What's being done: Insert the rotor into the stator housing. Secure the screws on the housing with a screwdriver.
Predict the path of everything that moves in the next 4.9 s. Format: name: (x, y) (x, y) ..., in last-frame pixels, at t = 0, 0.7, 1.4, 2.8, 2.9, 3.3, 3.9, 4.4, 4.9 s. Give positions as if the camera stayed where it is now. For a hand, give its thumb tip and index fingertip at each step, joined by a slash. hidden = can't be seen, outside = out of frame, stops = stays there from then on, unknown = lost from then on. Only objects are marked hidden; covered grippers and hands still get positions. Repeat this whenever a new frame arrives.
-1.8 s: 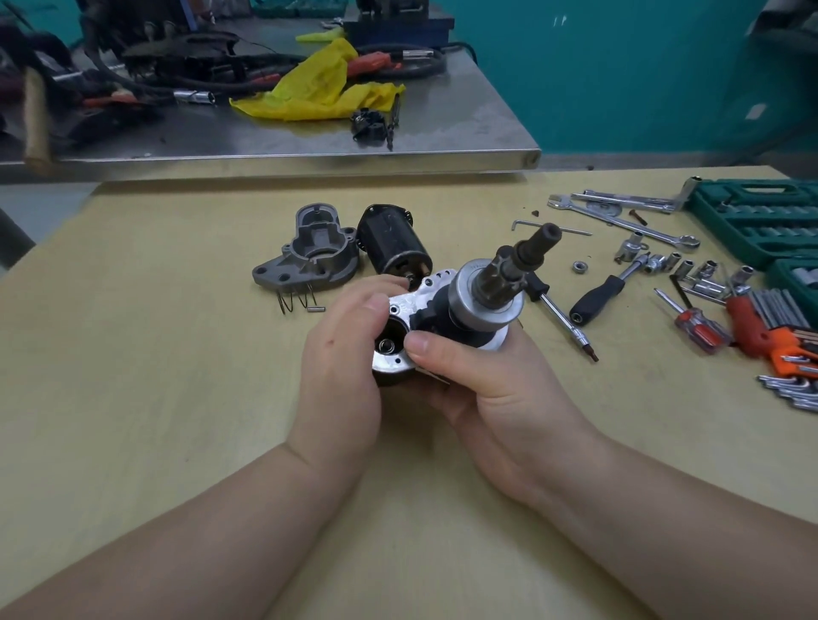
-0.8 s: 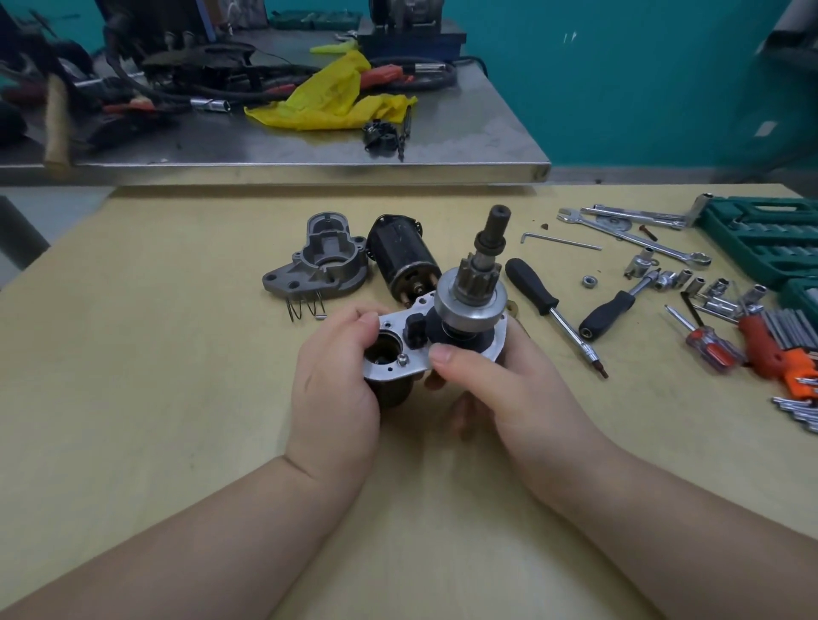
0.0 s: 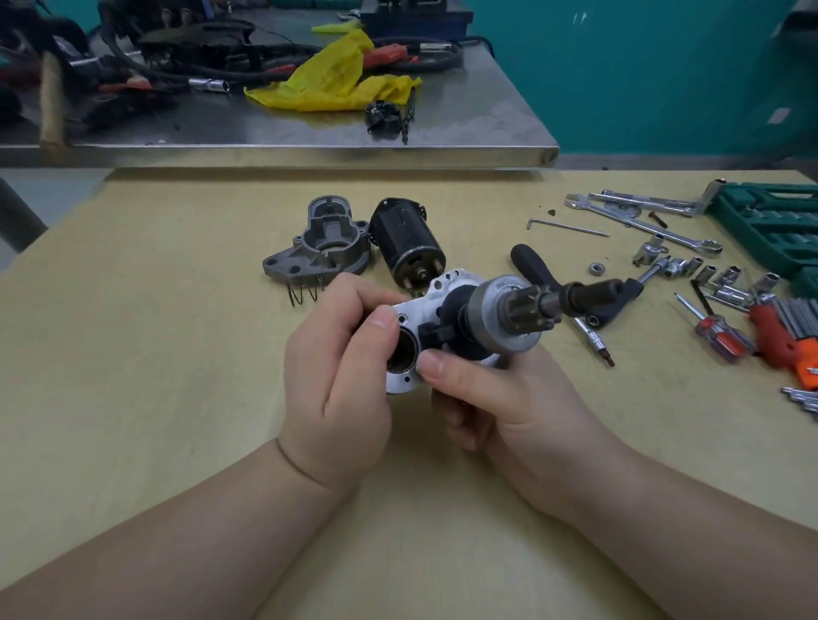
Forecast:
starter motor drive assembly with pinion shaft: (447, 326) (447, 322) (447, 321) (436, 318) (431, 314) (424, 311) (444, 321) (452, 325) (463, 328)
stubby screwdriver with red and clear handle: (717, 334) (717, 334) (717, 334) (717, 334) (717, 334) (717, 334) (709, 355) (704, 367) (686, 365)
left hand: (376, 306)/(404, 317) (376, 301)/(393, 325) (372, 302)/(391, 325) (369, 294)/(384, 323) (366, 295)/(384, 322) (357, 303)/(378, 307) (378, 301)/(398, 306) (384, 310)/(396, 335) (403, 301)/(404, 330)
right hand: (414, 368)/(408, 336) (422, 359)/(421, 346) (425, 363)/(419, 342) (407, 371)/(413, 333) (413, 356)/(419, 333) (434, 363)/(433, 300) (667, 276)/(644, 237) (650, 282)/(630, 250) (660, 342)/(649, 318)

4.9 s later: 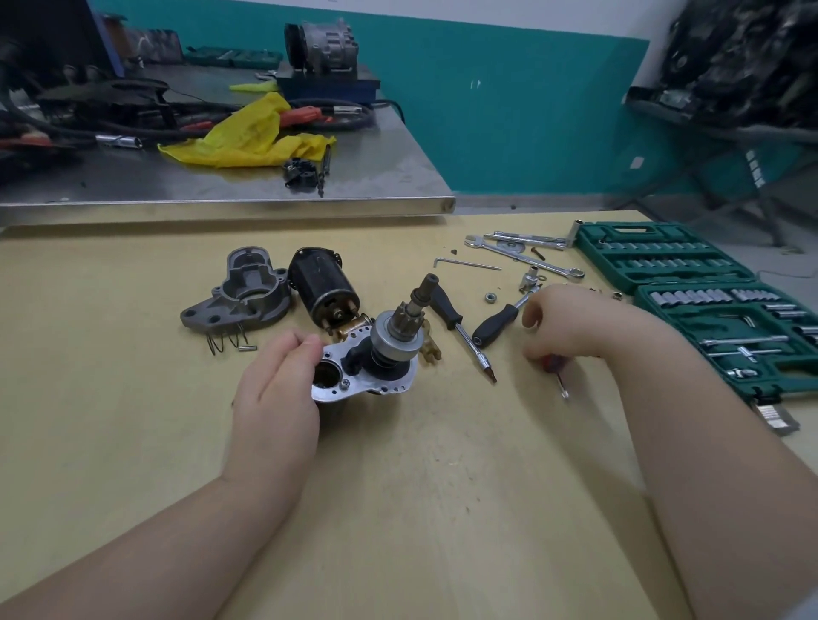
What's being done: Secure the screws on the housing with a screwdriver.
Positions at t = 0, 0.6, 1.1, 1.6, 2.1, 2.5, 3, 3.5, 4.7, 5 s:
starter motor drive assembly with pinion shaft: (371, 359) (375, 365) (380, 397) (385, 398) (382, 398) (383, 397) (384, 393) stops
stubby screwdriver with red and clear handle: (556, 371) (469, 245) (380, 344) (389, 344) (384, 345) (384, 341) stops
left hand: (314, 341)/(319, 366) (323, 340)/(324, 368) (342, 351)/(343, 376) (344, 349)/(353, 355) (344, 351)/(344, 378) (344, 353)/(351, 374) (343, 348)/(348, 365) (340, 344)/(349, 353) (344, 341)/(352, 352) (340, 349)/(342, 371)
right hand: (540, 354)/(532, 336) (478, 211)/(492, 193) (375, 332)/(386, 291) (393, 321)/(390, 299) (382, 325)/(380, 299) (367, 340)/(381, 302) (396, 319)/(380, 281) (389, 323)/(388, 300) (389, 314)/(386, 301) (400, 321)/(387, 298)

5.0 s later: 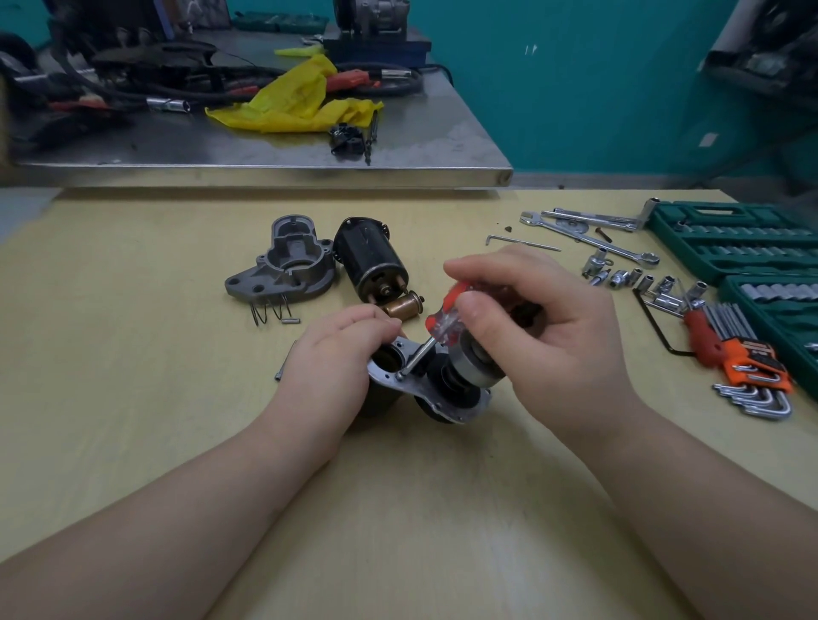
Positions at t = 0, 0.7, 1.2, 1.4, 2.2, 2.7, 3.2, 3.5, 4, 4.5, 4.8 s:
left hand: (391, 328)/(391, 352) (389, 325)/(394, 343) (387, 323)/(391, 343) (391, 321)/(394, 339) (390, 324)/(391, 340) (390, 326)/(394, 345) (392, 319)/(397, 336) (391, 316)/(396, 330) (393, 320)/(397, 346) (388, 324)/(395, 350) (394, 320)/(400, 339)
right hand: (464, 300)/(452, 274) (477, 300)/(455, 262) (452, 302)/(453, 266) (477, 295)/(456, 263) (473, 299)/(457, 266) (456, 299)/(452, 267) (468, 288)/(455, 258) (458, 294)/(453, 256) (481, 297)/(454, 267) (479, 304)/(454, 268) (462, 295)/(457, 286)

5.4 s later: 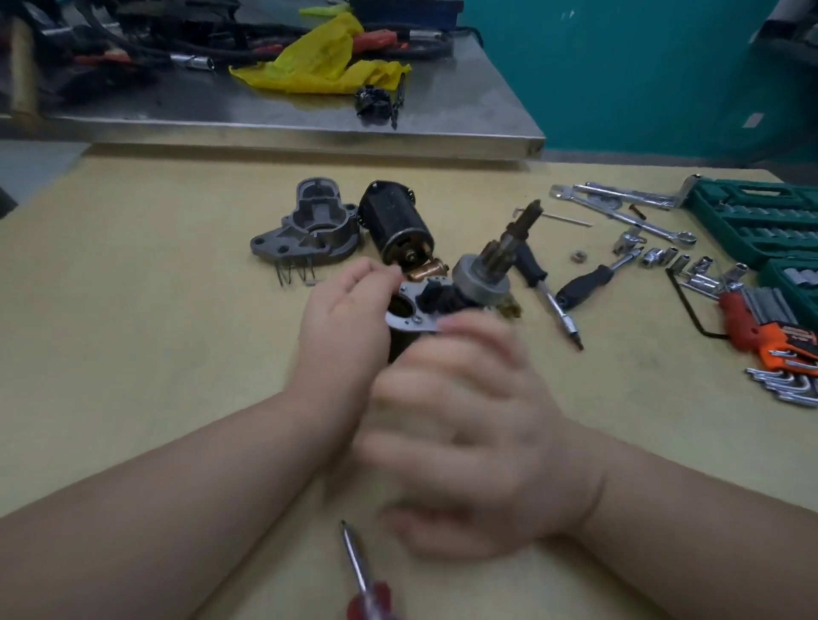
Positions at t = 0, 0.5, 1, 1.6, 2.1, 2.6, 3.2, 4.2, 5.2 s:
starter motor drive assembly with pinion shaft: (450, 297) hidden hidden hidden hidden hidden (403, 315) (422, 335) (424, 333)
stubby screwdriver with red and clear handle: (367, 593) hidden hidden hidden hidden hidden (441, 292) (454, 278) (450, 283)

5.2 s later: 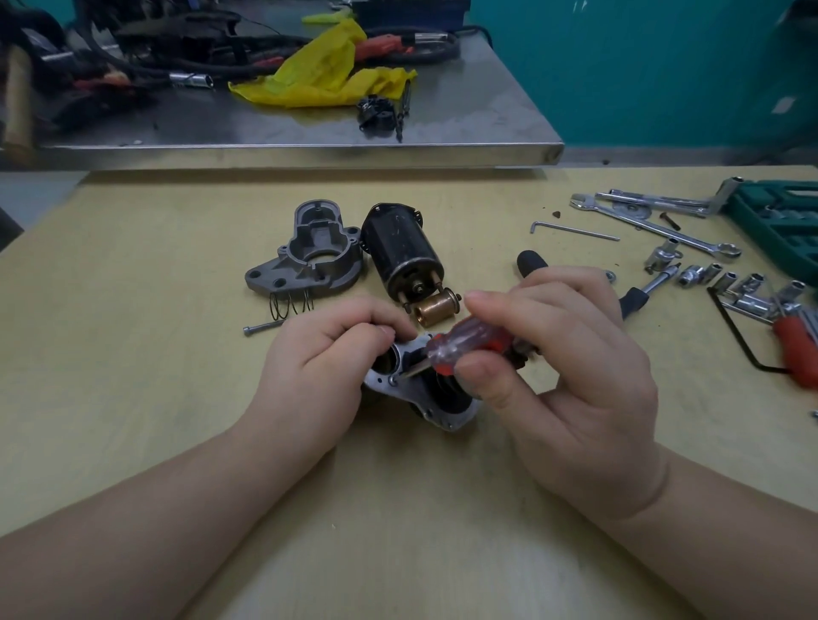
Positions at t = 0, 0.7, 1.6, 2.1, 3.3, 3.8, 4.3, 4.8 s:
starter motor drive assembly with pinion shaft: (432, 387) (432, 378) (433, 380) (432, 379) (430, 379) (442, 389) (458, 395) (487, 393)
stubby screwdriver with red and clear handle: (460, 346) (455, 332) (461, 332) (453, 330) (455, 327) (574, 220) (490, 298) (464, 303)
left hand: (382, 330)/(419, 340) (382, 320)/(415, 332) (379, 322)/(413, 328) (378, 322)/(414, 329) (377, 321)/(411, 326) (387, 347)/(417, 352) (421, 376)/(442, 362) (448, 387)/(438, 387)
right hand: (470, 342)/(478, 294) (474, 323)/(469, 283) (467, 329)/(482, 287) (476, 325)/(470, 279) (470, 321)/(474, 282) (612, 226)/(623, 177) (501, 319)/(480, 301) (459, 263)/(430, 264)

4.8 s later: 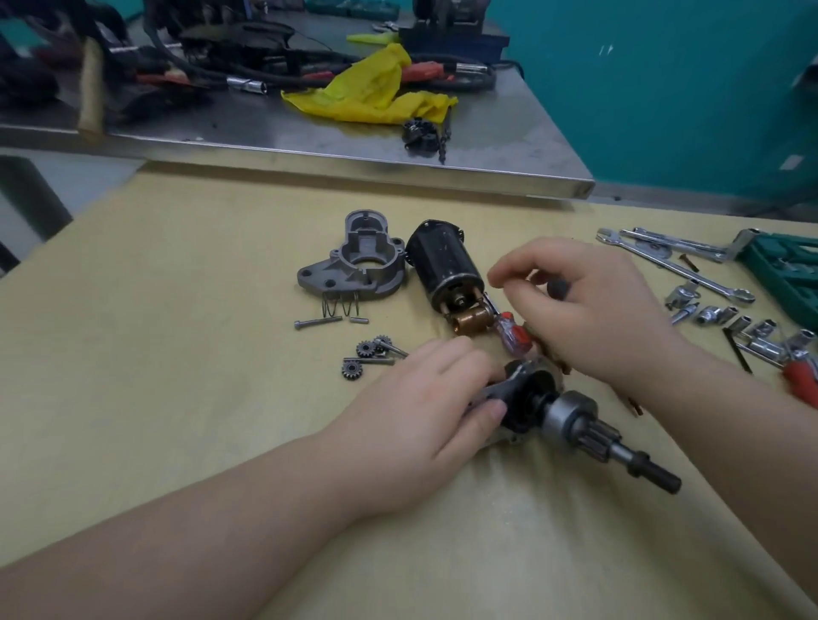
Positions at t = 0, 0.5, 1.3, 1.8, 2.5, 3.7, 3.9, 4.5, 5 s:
starter motor drive assembly with pinion shaft: (530, 403) (528, 411) (528, 414) (528, 414) (530, 406) (500, 424) (504, 429) (502, 426) (499, 420)
long silver screw: (368, 360) (368, 360) (368, 360) (368, 360) (368, 360) (549, 310) (556, 319) (549, 345) (531, 358)
left hand: (496, 393)/(482, 394) (492, 405)/(486, 388) (493, 410)/(488, 390) (492, 410)/(491, 390) (497, 408)/(487, 392) (466, 399)/(464, 414) (471, 387)/(464, 412) (484, 341)/(469, 394) (451, 320)/(459, 354)
right hand: (510, 282)/(486, 281) (399, 326)/(413, 331) (386, 338)/(389, 345) (379, 344)/(382, 349) (383, 331)/(375, 338) (599, 316)/(523, 306) (555, 363)/(525, 312) (531, 364)/(520, 332) (511, 356)/(510, 335)

